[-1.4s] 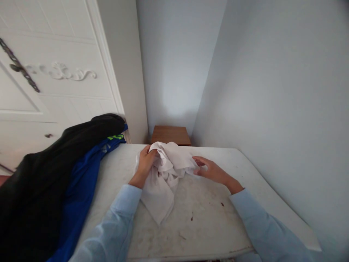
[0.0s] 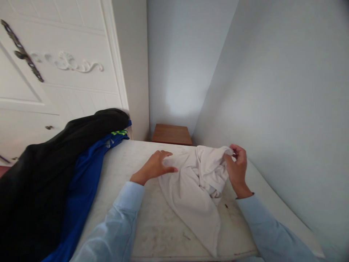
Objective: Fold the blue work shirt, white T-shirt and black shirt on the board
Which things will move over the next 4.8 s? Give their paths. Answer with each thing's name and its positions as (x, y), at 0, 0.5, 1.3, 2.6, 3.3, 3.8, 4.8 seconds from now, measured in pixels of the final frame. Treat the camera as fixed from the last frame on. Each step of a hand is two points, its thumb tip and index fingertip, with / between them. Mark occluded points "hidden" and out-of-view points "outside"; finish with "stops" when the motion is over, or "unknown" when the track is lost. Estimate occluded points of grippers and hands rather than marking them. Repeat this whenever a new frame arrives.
white T-shirt: (196, 186) (191, 183) (183, 201) hidden (195, 181) (184, 167) (184, 169)
left hand: (176, 168)/(172, 158) (170, 149)/(166, 157) (172, 150)/(173, 146) (166, 146)/(163, 150) (159, 155)/(158, 157) (142, 141)/(137, 138) unknown
right hand: (225, 153)/(229, 147) (198, 177)/(197, 173) (194, 186)/(188, 165) unknown

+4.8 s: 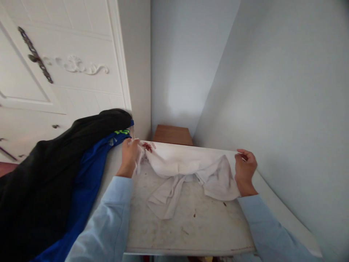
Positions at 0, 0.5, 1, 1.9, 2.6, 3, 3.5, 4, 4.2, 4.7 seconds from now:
white T-shirt: (184, 167) (180, 171) (185, 190) (178, 201) (179, 205) (178, 209) (182, 212) (182, 214) stops
right hand: (235, 153)/(236, 151) (203, 166)/(201, 163) (210, 178)/(200, 173) (199, 171)/(196, 167) (188, 175)/(184, 168) (190, 188)/(183, 179) (197, 172)/(187, 168) (203, 172)/(197, 160) (199, 175)/(195, 166) (212, 154)/(210, 155)

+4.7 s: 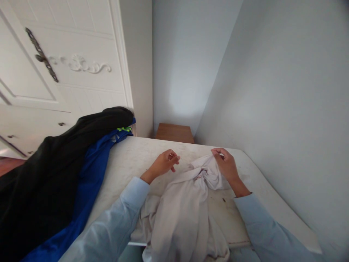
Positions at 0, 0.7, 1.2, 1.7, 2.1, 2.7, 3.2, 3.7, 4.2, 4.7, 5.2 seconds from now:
white T-shirt: (183, 210) (183, 214) (184, 209) (190, 222) (193, 227) (186, 217) (191, 219) (188, 201) (180, 204) (180, 202) (179, 207)
left hand: (180, 158)/(177, 161) (180, 171)/(169, 171) (174, 172)/(170, 170) (176, 221)/(175, 213) (176, 216)/(167, 213) (166, 181)/(163, 177) (165, 204)/(168, 198) (120, 150)/(120, 147) (137, 159)/(129, 155) (118, 142)/(120, 137) (168, 169)/(167, 159)
right hand: (212, 151)/(210, 152) (204, 172)/(200, 164) (224, 149)/(223, 147) (213, 157)/(212, 153) (221, 151)/(220, 147) (232, 148)/(231, 143) (230, 149)/(230, 146) (242, 147)/(239, 144) (216, 161)/(217, 158) (225, 154)/(225, 151) (215, 158)/(216, 154)

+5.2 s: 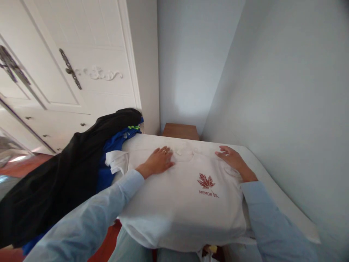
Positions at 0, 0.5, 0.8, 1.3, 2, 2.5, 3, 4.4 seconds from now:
left hand: (171, 161)/(171, 153) (174, 158)/(172, 149) (174, 156)/(173, 148) (173, 153)/(173, 148) (116, 154)/(117, 154) (118, 150)/(113, 147) (102, 130)/(104, 127) (130, 151)/(134, 150)
right hand: (216, 153)/(217, 149) (236, 172)/(229, 163) (265, 167)/(262, 164) (186, 162)/(184, 151) (181, 154)/(180, 149) stops

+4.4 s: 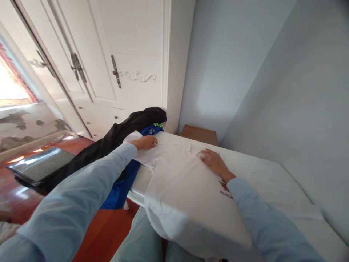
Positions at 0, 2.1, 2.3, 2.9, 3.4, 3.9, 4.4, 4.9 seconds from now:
left hand: (154, 146)/(157, 145) (142, 127)/(137, 133) (140, 132)/(142, 129) (138, 132)/(140, 130) (134, 126)/(134, 119) (198, 163)/(195, 152) (196, 158)/(195, 150) (196, 158)/(195, 150)
right hand: (201, 157)/(200, 152) (202, 157)/(201, 152) (202, 157)/(201, 152) (202, 157)/(202, 153) (202, 157)/(202, 153) (226, 162)/(223, 153) (301, 202)/(304, 201) (315, 187)/(309, 179)

